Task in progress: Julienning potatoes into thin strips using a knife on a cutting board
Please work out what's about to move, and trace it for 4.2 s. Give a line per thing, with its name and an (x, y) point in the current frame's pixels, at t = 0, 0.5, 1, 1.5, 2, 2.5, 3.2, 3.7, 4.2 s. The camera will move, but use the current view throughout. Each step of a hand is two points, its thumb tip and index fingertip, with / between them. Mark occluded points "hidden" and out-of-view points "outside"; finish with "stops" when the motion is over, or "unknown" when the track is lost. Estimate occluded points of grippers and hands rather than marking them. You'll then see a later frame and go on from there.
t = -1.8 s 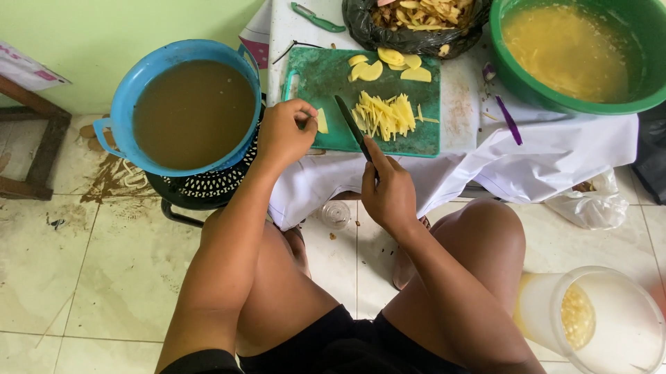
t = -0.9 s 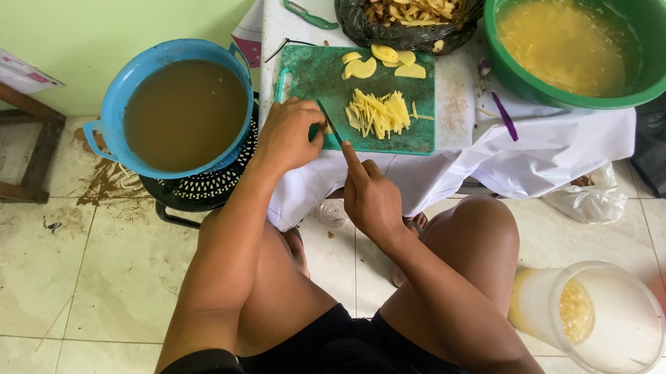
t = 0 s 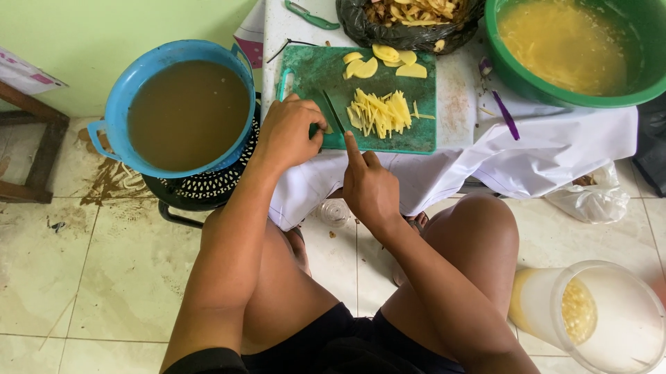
black-handled knife: (342, 129) (340, 141) (342, 137) (337, 144) (332, 132) (340, 132) (333, 140) (339, 125) (332, 138)
right hand: (354, 166)/(347, 133) (355, 181)/(343, 145) (359, 174)/(348, 143) (352, 182)/(339, 148) (347, 169)/(336, 134) (353, 168)/(343, 136) (348, 175)/(336, 141) (353, 159)/(344, 128) (347, 172)/(336, 141)

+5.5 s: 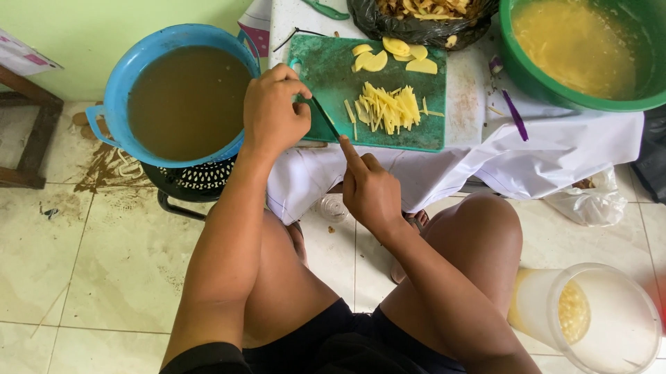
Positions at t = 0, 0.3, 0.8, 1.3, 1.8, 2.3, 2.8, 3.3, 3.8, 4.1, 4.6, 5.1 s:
black-handled knife: (335, 131) (364, 118) (421, 98) (444, 96) (436, 98) (354, 137) (355, 126) (344, 131) (343, 130) (342, 130) (352, 121) (340, 129)
potato slice: (362, 49) (362, 49) (362, 46) (365, 45) (356, 33) (311, 84) (324, 121) (331, 122) stops
left hand: (296, 104)/(305, 103) (307, 103)/(316, 95) (353, 66)/(355, 60) (358, 47)/(360, 38) (341, 34)/(347, 34) (310, 85)/(310, 88) (322, 130)/(322, 119) (323, 124)/(329, 123) stops
right hand: (353, 169)/(345, 138) (378, 153)/(375, 122) (427, 139)/(433, 105) (450, 137)/(455, 102) (442, 138)/(447, 105) (370, 169)/(362, 138) (369, 159)/(362, 129) (359, 167)/(350, 137) (358, 168)/(349, 136) (358, 167)/(347, 135) (363, 157)/(356, 125) (356, 167)/(345, 133)

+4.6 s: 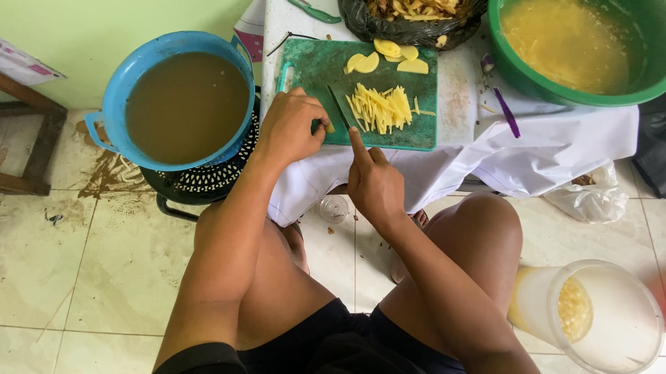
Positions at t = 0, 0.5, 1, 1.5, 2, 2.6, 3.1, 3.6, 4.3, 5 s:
black-handled knife: (348, 125) (336, 133) (335, 131) (338, 124) (336, 131) (338, 118) (336, 134) (334, 132) (337, 122) (346, 127)
right hand: (360, 160)/(352, 128) (353, 171)/(341, 137) (351, 170)/(338, 136) (351, 159)/(342, 128) (351, 168)/(339, 136) (352, 152)/(343, 120) (353, 171)/(341, 140) (350, 168)/(337, 135) (351, 155)/(343, 125) (360, 164)/(354, 133)

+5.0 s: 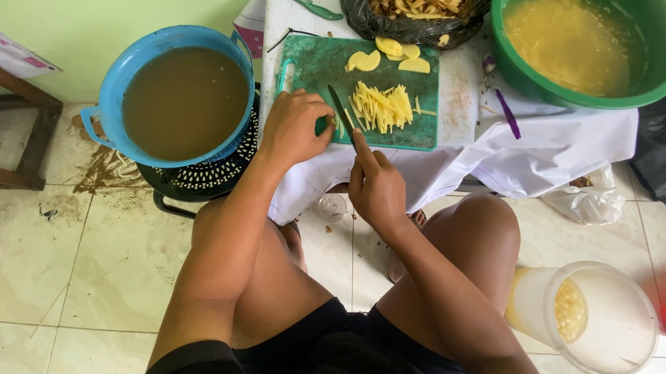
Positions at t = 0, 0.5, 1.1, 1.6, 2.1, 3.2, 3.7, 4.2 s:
black-handled knife: (348, 125) (355, 117) (340, 129) (336, 122) (338, 126) (344, 122) (335, 126) (331, 120)
left hand: (329, 124)/(333, 118) (331, 121)/(330, 122) (329, 122)/(328, 129) stops
right hand: (362, 162)/(356, 130) (365, 157)/(360, 124) (354, 169)/(343, 135) (352, 162)/(340, 127) (353, 164)/(342, 133) (357, 158)/(348, 127) (351, 163)/(340, 132) (349, 155)/(337, 124)

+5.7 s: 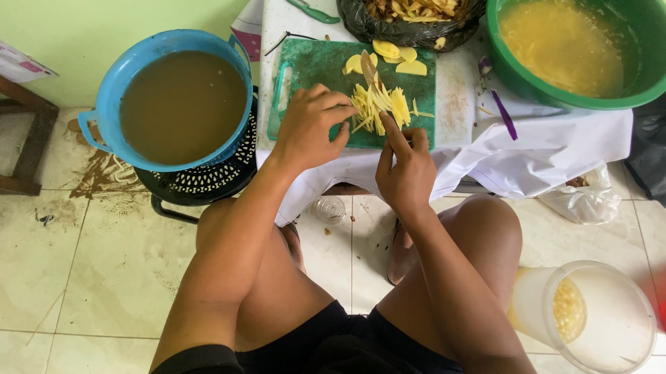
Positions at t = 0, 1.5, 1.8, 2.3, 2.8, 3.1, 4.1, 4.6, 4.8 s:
black-handled knife: (381, 103) (380, 118) (381, 119) (365, 119) (362, 122) (377, 115) (400, 97) (403, 93) (406, 95)
pile of potato strips: (380, 108) (389, 106) (387, 108) (381, 106) (383, 105) (393, 102) (390, 95) stops
left hand: (345, 121)/(356, 114) (359, 123)/(385, 85) (365, 126)/(398, 90) (305, 69)/(317, 22) (304, 70)/(312, 41) (316, 73)/(325, 47) (350, 47)/(356, 34) (343, 62)/(366, 36) (341, 66)/(364, 37)
right hand: (393, 142)/(383, 115) (393, 150)/(380, 124) (393, 153)/(382, 126) (375, 161)/(380, 127) (372, 157)/(376, 125) (383, 149)/(389, 120) (404, 131)/(406, 100) (409, 124)/(408, 97) (414, 128)/(414, 101)

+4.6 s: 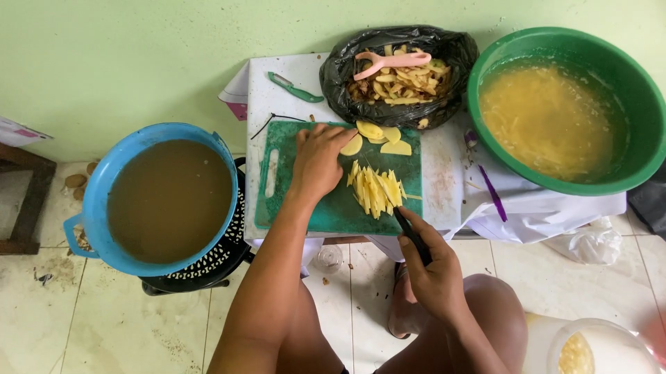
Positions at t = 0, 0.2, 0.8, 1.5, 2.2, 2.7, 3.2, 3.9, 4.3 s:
black-handled knife: (394, 208) (398, 209) (393, 201) (383, 212) (391, 215) (385, 222) (375, 223) (359, 228) (353, 226)
left hand: (330, 156)/(353, 130) (328, 159)/(351, 130) (332, 155)/(352, 124) (341, 186)/(350, 175) (384, 227)/(388, 205) (376, 232)/(393, 193) (330, 203)/(331, 186) (333, 212)/(340, 199) (333, 213)/(338, 205)
right hand: (403, 244)/(400, 212) (408, 248)/(407, 215) (407, 242)/(401, 212) (400, 249)/(390, 221) (406, 251)/(393, 225) (400, 252)/(388, 226) (393, 259)/(388, 231) (367, 269)/(364, 238) (363, 266)/(358, 234)

